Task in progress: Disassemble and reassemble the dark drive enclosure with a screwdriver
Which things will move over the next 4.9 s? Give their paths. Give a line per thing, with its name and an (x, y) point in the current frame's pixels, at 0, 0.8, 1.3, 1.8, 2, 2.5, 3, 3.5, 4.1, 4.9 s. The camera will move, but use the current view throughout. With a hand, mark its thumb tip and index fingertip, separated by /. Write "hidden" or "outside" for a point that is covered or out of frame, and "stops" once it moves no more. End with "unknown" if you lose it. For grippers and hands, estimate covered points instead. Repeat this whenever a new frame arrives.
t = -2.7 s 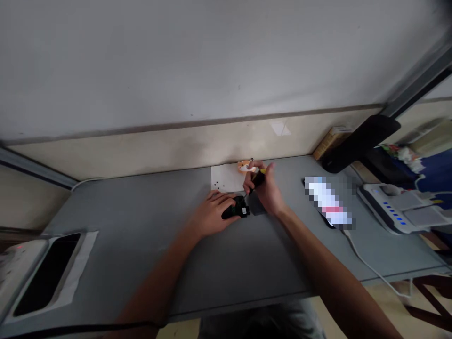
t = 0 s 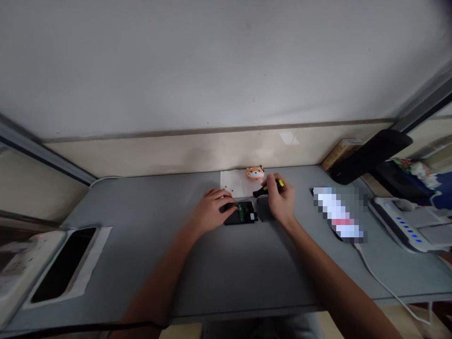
black and yellow screwdriver: (263, 191) (254, 192) (248, 195) (239, 191) (238, 190) (242, 190) (244, 189) (247, 191) (244, 186) (276, 207)
left hand: (234, 204)/(235, 203) (224, 202)/(231, 206) (224, 204)/(231, 206) (224, 204)/(232, 206) (224, 204)/(230, 206) (224, 203)/(231, 205) (225, 203)/(232, 205) (225, 203)/(231, 205) (224, 203)/(232, 206) (229, 226)/(233, 200)
right hand: (269, 173)/(264, 188) (257, 178)/(256, 191) (247, 181)/(251, 192) (241, 169)/(233, 175) (243, 172)/(242, 177) (244, 173)/(248, 179) (246, 170)/(250, 178) (246, 169)/(252, 178) (256, 167)/(246, 173) (272, 221)/(262, 201)

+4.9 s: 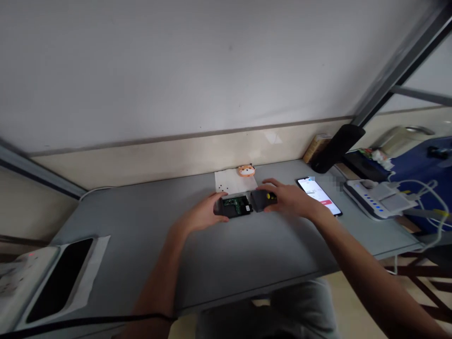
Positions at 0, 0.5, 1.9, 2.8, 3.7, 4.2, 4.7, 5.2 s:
black and yellow screwdriver: (268, 197) (262, 200) (260, 175) (259, 180) (245, 181) (264, 177) (271, 180) (271, 182)
enclosure base with green circuit board: (234, 206) (239, 206) (244, 201) stops
dark gray enclosure cover: (262, 199) (257, 204) (245, 199) stops
left hand: (228, 219)/(230, 196) (236, 219)/(236, 201) (231, 194)/(231, 208) (228, 203)/(235, 204) (242, 207)/(249, 202) (232, 203)/(242, 199) (239, 197)/(243, 197) (241, 199)/(247, 195)
right hand: (266, 209)/(255, 193) (264, 216)/(250, 199) (269, 160)/(262, 174) (265, 163)/(259, 178) (248, 173)/(245, 180) (270, 167)/(269, 174) (277, 168)/(277, 175) (276, 168)/(275, 176)

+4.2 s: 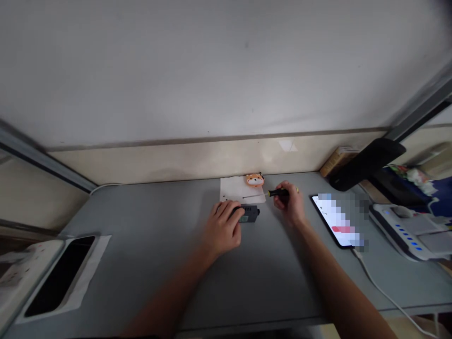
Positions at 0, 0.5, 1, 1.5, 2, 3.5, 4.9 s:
black and yellow screwdriver: (273, 193) (281, 197) (280, 198) (280, 199) (283, 194) (275, 187) (265, 198)
left hand: (234, 219)/(246, 216) (243, 213)/(247, 213) (245, 215)/(252, 211) (246, 217)/(253, 211) (243, 216)/(253, 214) (238, 211)/(238, 210) (224, 203)/(231, 205)
right hand: (281, 182)/(279, 190) (289, 184)/(288, 192) (288, 184)/(286, 192) (287, 184)/(286, 193) (290, 181)/(288, 191) (284, 177)/(279, 184) (271, 186)/(267, 194)

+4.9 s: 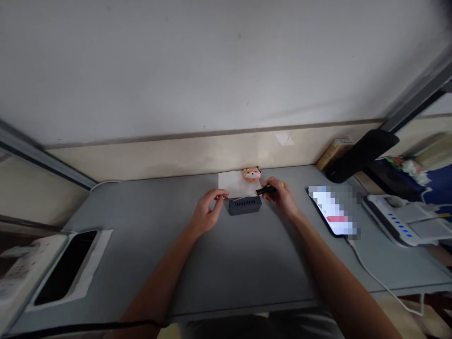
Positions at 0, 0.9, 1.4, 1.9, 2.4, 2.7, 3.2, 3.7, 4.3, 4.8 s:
black and yellow screwdriver: (261, 191) (246, 191) (272, 183) (275, 187) (274, 188) (279, 185) (282, 183) (282, 183) (284, 184) (291, 203)
left hand: (222, 197)/(228, 199) (241, 232)/(243, 239) (238, 210)/(249, 205) (239, 208)/(249, 201) (239, 210)/(251, 200) (238, 211)/(250, 202) (229, 202)/(239, 197) (225, 199)/(228, 200) (230, 212)/(233, 200) (231, 201)/(232, 201)
right hand: (267, 179)/(263, 188) (247, 184)/(245, 189) (281, 170)/(276, 180) (281, 173)/(280, 183) (280, 173)/(278, 184) (285, 172)/(284, 182) (290, 170)/(289, 179) (292, 173)/(288, 179) (293, 174)/(288, 180) (300, 186)/(293, 198)

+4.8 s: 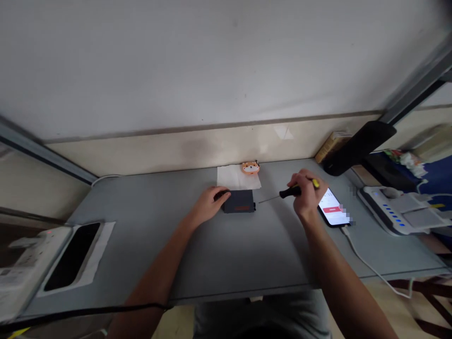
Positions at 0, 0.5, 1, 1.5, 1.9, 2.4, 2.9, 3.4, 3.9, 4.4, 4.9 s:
black and yellow screwdriver: (287, 193) (267, 208) (264, 210) (249, 216) (259, 203) (272, 188) (278, 186) (265, 192) (264, 203) (260, 208) (268, 203)
dark gray enclosure cover: (238, 202) (240, 202) (239, 203) (237, 203) (240, 203) (238, 202) (239, 203) (228, 217) (229, 217) (230, 217) (233, 218)
left hand: (230, 193)/(231, 193) (227, 193)/(230, 197) (227, 193)/(230, 196) (227, 193)/(230, 198) (236, 213)/(236, 215) (226, 181)/(225, 183) (235, 201)/(233, 192) (225, 200)/(234, 202) (230, 201)/(235, 203) (234, 204)/(238, 205) (247, 223)/(248, 220)
right hand: (297, 176)/(290, 188) (263, 197)/(273, 212) (261, 198)/(269, 214) (248, 206)/(249, 220) (266, 188)/(260, 202) (281, 175)/(274, 186) (289, 173)/(280, 183) (271, 178)/(267, 190) (265, 187)/(264, 199) (261, 191)/(260, 205) (273, 185)/(271, 199)

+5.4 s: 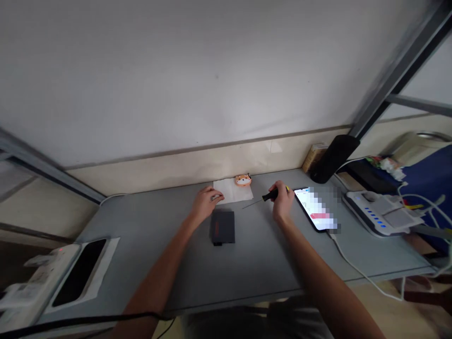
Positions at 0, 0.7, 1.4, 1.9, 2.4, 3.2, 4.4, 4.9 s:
black and yellow screwdriver: (269, 196) (274, 194) (262, 207) (252, 211) (253, 209) (248, 207) (243, 192) (243, 193)
dark gray enclosure cover: (223, 227) (225, 230) (238, 219) (249, 215) (253, 213) stops
left hand: (223, 195)/(223, 198) (228, 226)/(227, 209) (231, 234)/(230, 213) (228, 232)/(229, 205) (229, 229)/(231, 207) (227, 227)/(234, 213) (231, 226)/(236, 219) (232, 226)/(236, 218)
right hand: (277, 182)/(270, 192) (285, 181)/(277, 191) (265, 194)/(265, 207) (253, 197)/(253, 212) (252, 198)/(256, 212) (250, 197)/(253, 209) (248, 179)/(244, 185) (248, 179)/(249, 188)

